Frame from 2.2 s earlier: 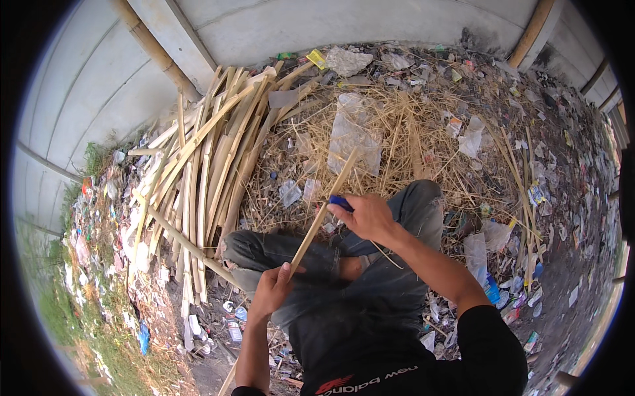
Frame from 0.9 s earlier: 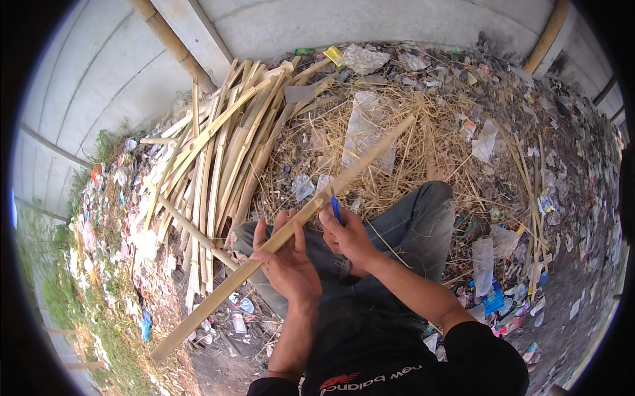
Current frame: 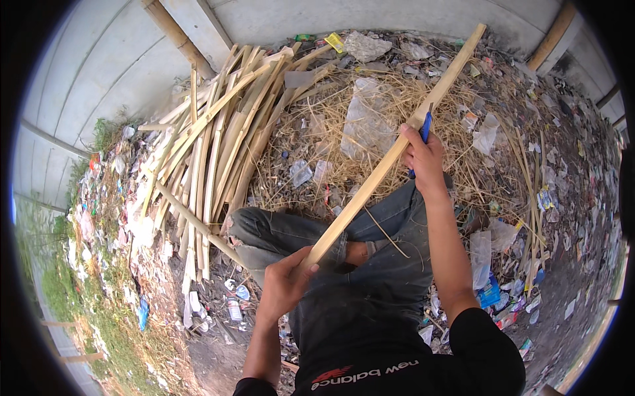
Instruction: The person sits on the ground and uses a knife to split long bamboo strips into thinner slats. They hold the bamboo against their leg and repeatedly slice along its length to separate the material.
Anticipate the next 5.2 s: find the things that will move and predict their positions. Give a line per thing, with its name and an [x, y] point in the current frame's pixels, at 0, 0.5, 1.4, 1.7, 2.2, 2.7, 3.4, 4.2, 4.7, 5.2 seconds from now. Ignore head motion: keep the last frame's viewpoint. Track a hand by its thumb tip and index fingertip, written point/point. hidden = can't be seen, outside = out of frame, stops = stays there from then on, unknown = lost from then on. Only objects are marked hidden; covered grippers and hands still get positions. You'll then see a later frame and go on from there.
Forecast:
long flat bamboo strip: [399, 148] [367, 132] [375, 135] [368, 129] [372, 121] [391, 142] [377, 154] [375, 144] [301, 105] [305, 259]
blue-handled knife: [424, 134] [351, 215] [353, 226] [410, 148] [352, 215] [423, 146] [390, 167] [395, 163] [350, 201] [363, 235]
left hand: [314, 267]/[308, 248] [320, 246]/[319, 231] [317, 251]/[317, 238] [306, 251]/[306, 237] [308, 248]/[307, 234] [300, 277]/[299, 266] [305, 275]/[306, 264] [314, 272]/[316, 261] [330, 237]/[312, 217] [331, 258]/[328, 243]
right hand: [406, 125]/[409, 139] [341, 221]/[354, 217] [343, 233]/[366, 231] [398, 149]/[408, 166] [342, 222]/[361, 219] [416, 146]/[421, 163] [379, 168]/[389, 179] [378, 166]/[388, 167] [340, 207]/[342, 197] [367, 233]/[365, 227]

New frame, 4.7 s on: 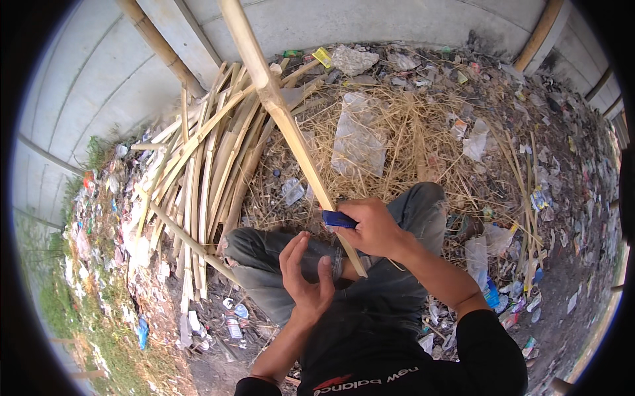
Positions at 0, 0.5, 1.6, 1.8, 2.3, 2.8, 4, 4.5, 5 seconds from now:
long flat bamboo strip: [288, 127] [301, 278] [304, 276] [303, 277] [299, 278] [304, 267] [304, 278] [307, 273] [304, 282]
blue-handled knife: [341, 220] [356, 252] [344, 237] [352, 221] [388, 162] [339, 215] [373, 175] [340, 236] [389, 167]
left hand: [323, 256]/[304, 237] [326, 276]/[322, 261] [310, 265]/[309, 269] [308, 269]/[308, 271] [296, 278]/[297, 285] [304, 265]/[305, 270] [305, 275]/[304, 279] [308, 272]/[307, 275] [304, 283]/[301, 285]
right hand: [331, 226]/[333, 217] [361, 250]/[357, 244] [337, 239]/[354, 240] [344, 225]/[360, 227] [376, 160]/[377, 179] [313, 233]/[328, 230] [362, 175]/[376, 191] [330, 239]/[342, 236] [381, 162]/[389, 185]

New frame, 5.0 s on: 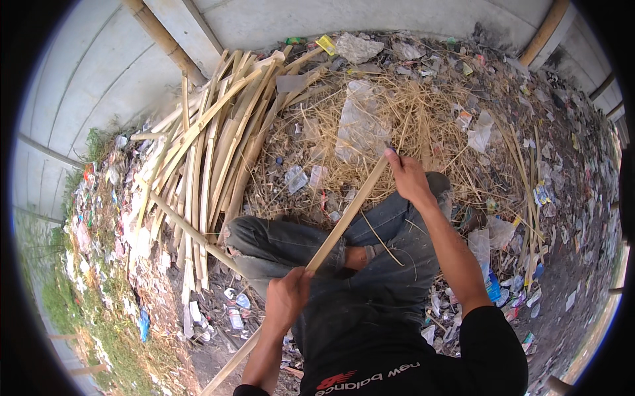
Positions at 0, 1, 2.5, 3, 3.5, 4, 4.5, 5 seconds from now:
long flat bamboo strip: [309, 272] [315, 254] [320, 241] [350, 223] [378, 247] [375, 254] [405, 243] [405, 242]
blue-handled knife: [395, 155] [337, 236] [404, 154] [385, 187] [471, 201] [448, 228] [435, 237] [436, 247]
left hand: [308, 273]/[305, 275] [315, 253]/[315, 248] [316, 252]/[316, 237] [331, 260]/[329, 239] [345, 275]/[347, 256] [341, 276]/[345, 259] [389, 259]/[389, 245] [395, 253]/[392, 248]
right hand: [387, 151]/[394, 174] [328, 242]/[338, 234] [388, 143]/[376, 151] [370, 180]/[363, 197] [464, 198]/[457, 204] [445, 225]/[442, 232] [432, 232]/[432, 245] [433, 231]/[434, 252]

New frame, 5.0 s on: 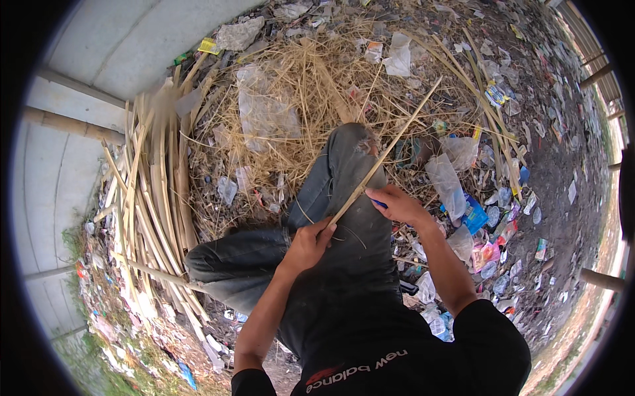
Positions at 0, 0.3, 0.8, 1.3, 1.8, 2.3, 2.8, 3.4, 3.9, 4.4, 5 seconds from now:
long flat bamboo strip: [342, 211] [335, 210] [85, 287] [266, 209] [291, 212] [304, 223] [316, 211] [336, 208] [340, 208] [315, 239] [294, 266]
blue-handled knife: [379, 203] [382, 202] [374, 196] [326, 191] [348, 189] [350, 175] [360, 184] [368, 204] [359, 206] [356, 210] [430, 138]
left hand: [334, 227]/[333, 221] [321, 228]/[323, 228] [74, 290]/[65, 257] [237, 231]/[250, 208] [265, 247]/[260, 237] [280, 273]/[286, 269] [302, 251]/[308, 243] [334, 213]/[337, 224] [339, 208]/[341, 223] [310, 246]/[308, 256] [290, 288]/[283, 291]
right hand: [367, 188]/[381, 208] [372, 188]/[382, 209] [360, 202]/[371, 208] [303, 193]/[301, 186] [348, 148]/[351, 167] [351, 131]/[353, 148] [353, 147]/[353, 167] [357, 206]/[371, 209] [351, 208]/[371, 215] [352, 206]/[370, 213] [422, 142]/[424, 146]

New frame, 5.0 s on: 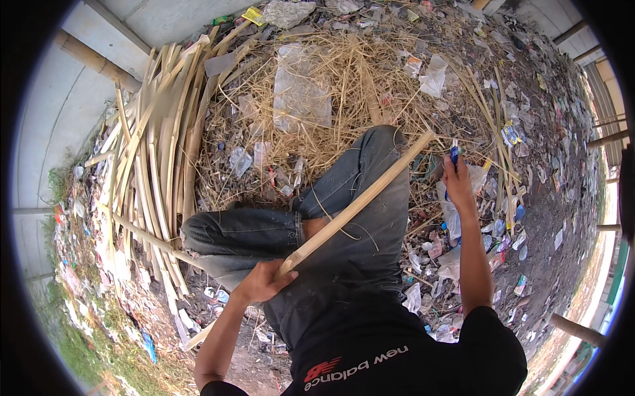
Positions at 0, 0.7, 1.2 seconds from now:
long flat bamboo strip: [303, 252] [353, 213] [353, 216]
blue-handled knife: [453, 158] [391, 210] [382, 210]
left hand: [296, 274]/[285, 276] [367, 212]/[355, 215] [360, 222]/[348, 221]
right hand: [446, 160]/[445, 164] [389, 211]/[399, 224] [379, 214]/[392, 224]

